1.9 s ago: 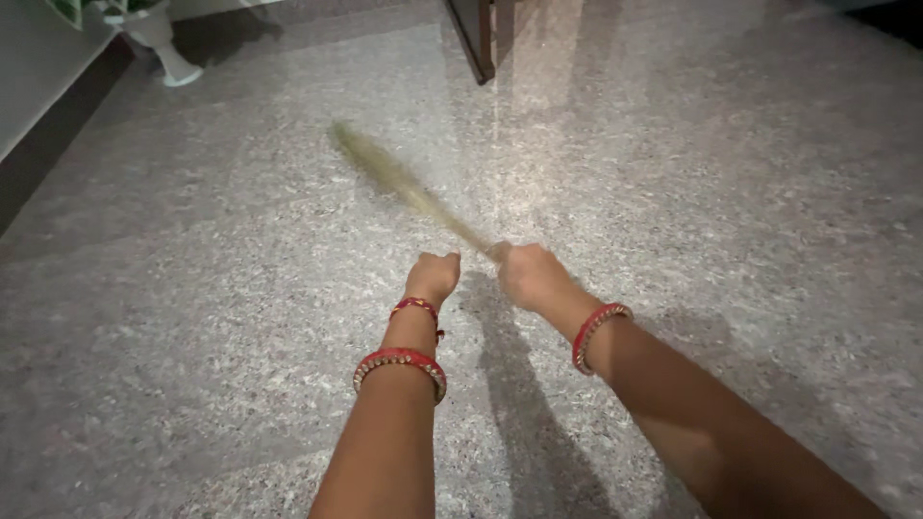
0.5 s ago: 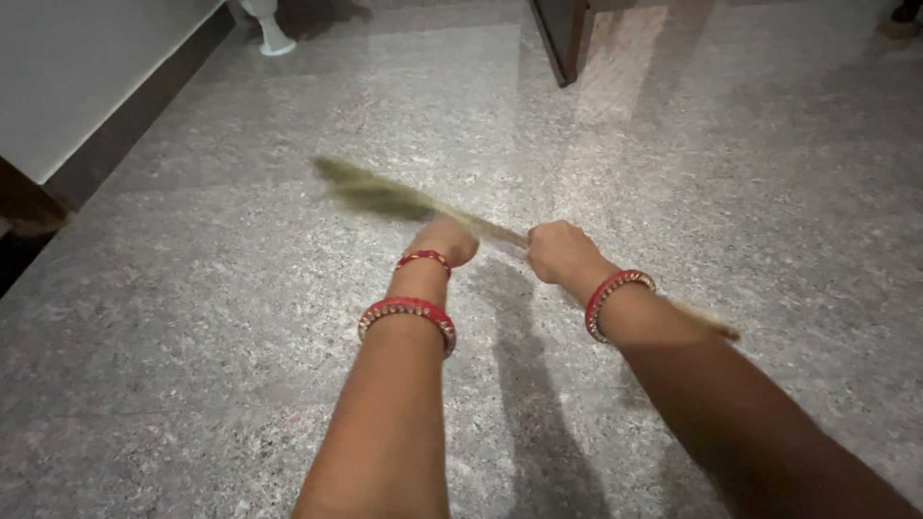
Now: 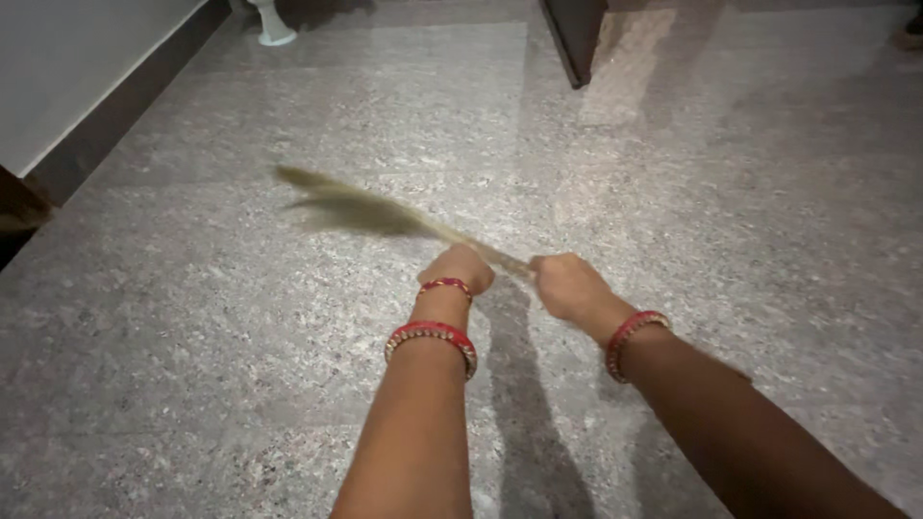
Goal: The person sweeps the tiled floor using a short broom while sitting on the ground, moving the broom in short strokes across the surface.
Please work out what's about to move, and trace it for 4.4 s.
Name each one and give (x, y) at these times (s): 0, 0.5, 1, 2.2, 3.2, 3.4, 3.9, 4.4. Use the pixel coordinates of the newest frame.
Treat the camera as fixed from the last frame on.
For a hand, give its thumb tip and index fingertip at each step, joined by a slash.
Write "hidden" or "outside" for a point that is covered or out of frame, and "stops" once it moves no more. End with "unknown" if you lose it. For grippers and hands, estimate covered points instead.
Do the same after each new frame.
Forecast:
grass broom: (505, 262) (510, 254) (501, 228) (450, 204) (444, 226) (472, 216) (462, 221) (490, 200)
left hand: (484, 271)/(473, 264) (501, 280)/(478, 266) (507, 262)/(487, 254) (429, 276)/(399, 264) (401, 273)/(380, 263) (416, 267)/(389, 258) (440, 254)/(412, 245) (443, 249)/(411, 238)
right hand: (539, 276)/(534, 277) (540, 275)/(545, 267) (528, 249)/(542, 254) (472, 225)/(472, 221) (464, 233)/(466, 231) (491, 230)/(494, 229) (484, 229)/(484, 229) (507, 214)/(502, 214)

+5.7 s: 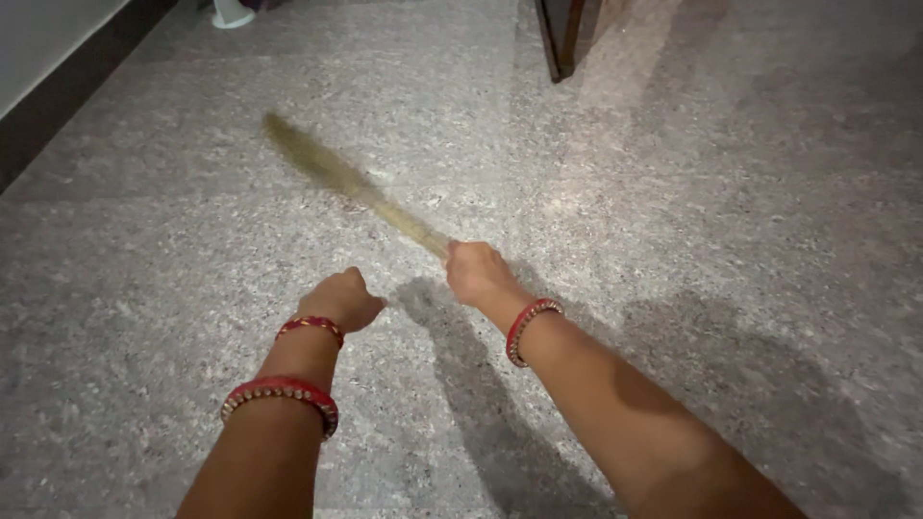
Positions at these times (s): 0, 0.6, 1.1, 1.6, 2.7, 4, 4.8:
grass broom: (433, 242) (434, 243) (460, 225) (469, 225) (430, 237) (348, 218) (335, 210)
left hand: (383, 302)/(355, 285) (382, 313)/(355, 292) (385, 307)/(356, 287) (372, 304)/(353, 285) (343, 281)/(341, 271) (307, 251)/(273, 244) (361, 251)/(333, 250)
right hand: (453, 258)/(456, 255) (454, 257)/(456, 256) (476, 244)/(478, 241) (478, 244)/(482, 244) (452, 252)/(458, 252) (364, 239)/(372, 238) (351, 219)/(361, 213)

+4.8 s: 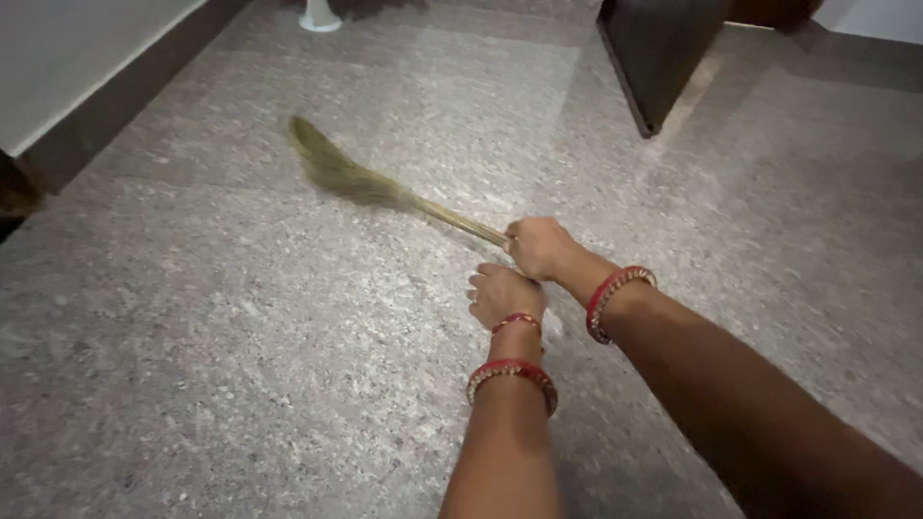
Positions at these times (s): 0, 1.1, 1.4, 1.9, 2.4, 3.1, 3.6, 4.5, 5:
grass broom: (490, 235) (401, 250) (434, 233) (453, 227) (436, 234) (468, 216) (459, 218) (470, 195) (406, 208)
left hand: (523, 279)/(487, 274) (445, 284)/(409, 276) (436, 277)/(413, 275) (441, 272)/(420, 269) (450, 263)/(425, 259) (455, 242)/(438, 235) (456, 244)/(439, 240) (463, 211)/(467, 229) (408, 230)/(400, 228)
right hand: (511, 246)/(514, 241) (420, 262)/(419, 262) (447, 253)/(447, 261) (462, 247)/(463, 251) (447, 253)/(450, 254) (470, 236)/(469, 237) (463, 235)/(462, 235) (486, 194)/(483, 201) (455, 217)/(451, 207)

